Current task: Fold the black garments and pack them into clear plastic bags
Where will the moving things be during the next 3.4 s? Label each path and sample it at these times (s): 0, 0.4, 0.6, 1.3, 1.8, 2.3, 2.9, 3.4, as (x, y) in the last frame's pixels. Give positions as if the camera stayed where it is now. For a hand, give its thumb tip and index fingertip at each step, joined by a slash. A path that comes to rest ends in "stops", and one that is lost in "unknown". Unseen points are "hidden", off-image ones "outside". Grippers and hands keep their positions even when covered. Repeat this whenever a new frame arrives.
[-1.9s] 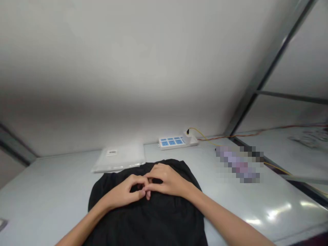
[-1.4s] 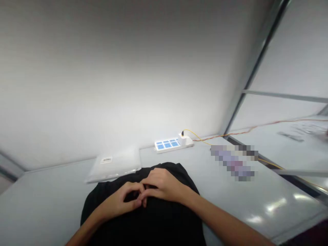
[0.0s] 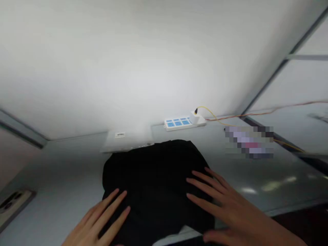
black garment: (156, 191) (157, 185) (155, 168) (157, 168) (150, 167) (151, 166) (141, 172) (140, 171)
right hand: (202, 227)/(185, 193) (211, 177)/(204, 175) (189, 144)/(185, 145) (194, 165)/(180, 156) (190, 166)/(175, 164) (190, 151)/(191, 145) (153, 186)/(146, 165) (166, 166)/(166, 150)

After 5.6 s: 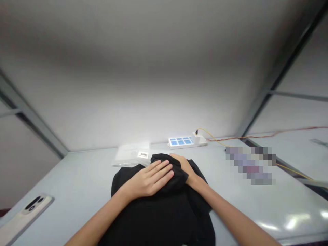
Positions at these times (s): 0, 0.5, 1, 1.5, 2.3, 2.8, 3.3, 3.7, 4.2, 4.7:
black garment: (168, 172) (166, 170) (161, 166) (157, 160) (162, 159) (158, 158) (163, 154) (216, 165) (218, 169) (221, 169)
clear plastic bag: (147, 157) (157, 152) (158, 151) (158, 153) (160, 151) (158, 155) (163, 152) (218, 166) (220, 171) (226, 175)
black garment: (159, 213) (159, 213) (159, 213) (159, 213) (159, 213) (159, 213) (159, 213) (159, 213) (159, 213) (155, 205)
left hand: (156, 178)/(171, 173) (150, 178)/(168, 170) (151, 172)/(159, 158) (153, 163)/(158, 158) (156, 161)/(162, 156) (149, 159)/(152, 157) (151, 166)/(158, 161) (155, 169)/(165, 162) outside/(148, 221) outside/(106, 227)
right hand: (168, 163)/(166, 167) (168, 156)/(165, 158) (164, 162)/(160, 160) (164, 160)/(160, 160) (171, 164)/(166, 149) (170, 167)/(160, 154) (178, 151)/(173, 148) (226, 182)/(212, 170) (219, 191)/(213, 172) (196, 238)/(184, 198)

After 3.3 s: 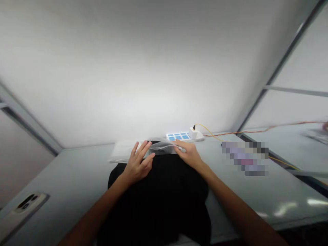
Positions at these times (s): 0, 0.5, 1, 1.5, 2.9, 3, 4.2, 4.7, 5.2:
black garment: (161, 148) (214, 157) (216, 162) (218, 160) stops
clear plastic bag: (161, 147) (216, 159) (217, 164) (223, 166) stops
black garment: (158, 197) (158, 197) (158, 197) (154, 199) (154, 174) (154, 174) (154, 175) (153, 173) (147, 175)
left hand: (150, 161)/(156, 155) (154, 164)/(163, 157) outside/(147, 213) (97, 240)/(104, 222) (146, 166)/(146, 152) (151, 170)/(152, 154) (169, 198)/(174, 176) (145, 163)/(145, 153) (159, 165)/(152, 151)
right hand: (176, 146)/(171, 143) (222, 174)/(209, 163) (216, 184)/(210, 165) (194, 228)/(182, 190) (161, 158)/(159, 147) (159, 162)/(158, 150) (188, 153)/(191, 152) (178, 157)/(175, 150) (172, 164)/(167, 160)

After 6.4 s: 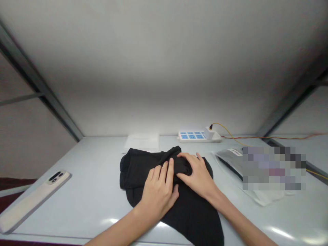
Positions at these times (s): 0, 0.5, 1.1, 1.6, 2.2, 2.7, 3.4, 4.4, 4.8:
black garment: (154, 168) (137, 175) (146, 176) (142, 186) (141, 180) (138, 181) (149, 187) stops
clear plastic bag: (142, 142) (142, 142) (142, 142) (142, 142) (137, 144) (137, 144) (155, 147) stops
left hand: (173, 182)/(172, 161) (137, 176)/(122, 166) (134, 176)/(119, 164) (131, 182)/(126, 176) (131, 178)/(130, 172) (128, 178)/(123, 171) (138, 201)/(132, 177) (132, 205)/(142, 175) (129, 207)/(148, 196)
right hand: (178, 171)/(177, 158) (192, 166)/(184, 153) (173, 172)/(168, 162) (144, 154)/(144, 154) (146, 150)/(145, 152) (150, 149)/(147, 150) (169, 157)/(163, 158) (165, 158)/(158, 153) (165, 158)/(158, 153)

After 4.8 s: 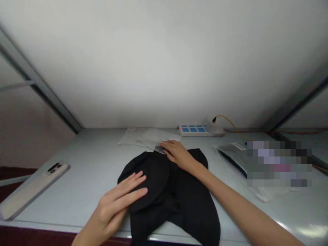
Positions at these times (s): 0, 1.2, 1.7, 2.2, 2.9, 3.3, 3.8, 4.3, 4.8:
black garment: (148, 181) (161, 163) (167, 157) (164, 151) (160, 150) (166, 150) (163, 143) (165, 144) (162, 142)
clear plastic bag: (157, 139) hidden (159, 134) (163, 131) (160, 135) (166, 132) (163, 135) (165, 135) (162, 134)
left hand: (127, 201)/(146, 191) (146, 177)/(162, 164) (152, 163)/(165, 168) (148, 150)/(159, 142) (146, 148)/(154, 139) (154, 156)/(164, 143) (155, 145)/(156, 142) (158, 149)/(162, 138) (156, 143)/(155, 141)

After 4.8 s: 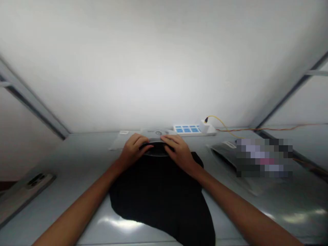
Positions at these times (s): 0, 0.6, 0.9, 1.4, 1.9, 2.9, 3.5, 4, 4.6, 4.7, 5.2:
black garment: (157, 145) (157, 144) (158, 142) (157, 142) (157, 144) (157, 141) (156, 143) (157, 140) (153, 138) (152, 137) (187, 127)
clear plastic bag: (156, 137) (159, 136) (157, 134) (158, 135) (158, 137) (158, 136) (158, 136) (159, 135) (155, 133) (154, 132) (191, 130)
left hand: (150, 146)/(149, 144) (147, 144)/(149, 144) (147, 145)/(153, 139) (150, 145)/(151, 135) (146, 142)/(150, 136) (142, 143)/(148, 134) (146, 144)/(149, 139) (147, 145)/(150, 142) (140, 137)/(143, 130) (137, 135)/(140, 128) (151, 140)/(152, 128)
right hand: (166, 145)/(159, 138) (164, 148)/(160, 138) (168, 143)/(164, 137) (170, 141)/(165, 134) (166, 145)/(157, 135) (173, 147)/(157, 139) (160, 146)/(156, 134) (155, 142)/(151, 131) (156, 147)/(149, 127) (154, 147)/(147, 126) (196, 136)/(192, 123)

